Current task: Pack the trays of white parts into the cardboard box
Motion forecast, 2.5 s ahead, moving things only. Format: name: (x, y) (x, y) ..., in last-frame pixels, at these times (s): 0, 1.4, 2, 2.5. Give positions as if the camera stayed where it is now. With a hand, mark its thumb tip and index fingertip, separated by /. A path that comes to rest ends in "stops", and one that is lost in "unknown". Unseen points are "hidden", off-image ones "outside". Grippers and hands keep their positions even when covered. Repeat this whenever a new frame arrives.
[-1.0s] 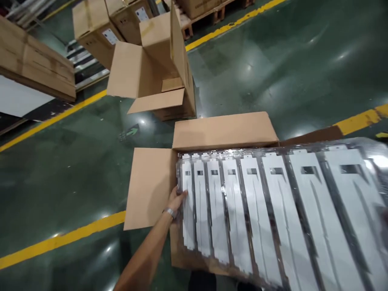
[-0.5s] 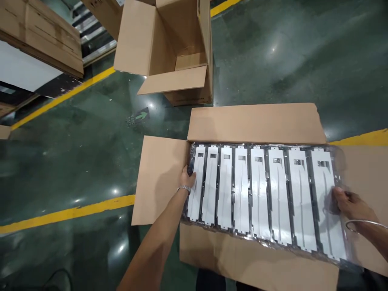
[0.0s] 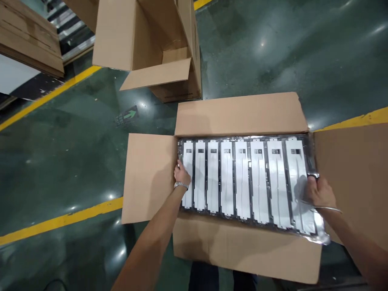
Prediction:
clear plastic tray of white parts: (238, 181) (233, 175) stops
left hand: (187, 172)/(178, 162) (195, 194)/(196, 167) (195, 194)/(196, 167) (203, 213)/(208, 189)
right hand: (310, 176)/(314, 177) (271, 188)/(289, 173) (279, 190)/(294, 181) (279, 205)/(301, 203)

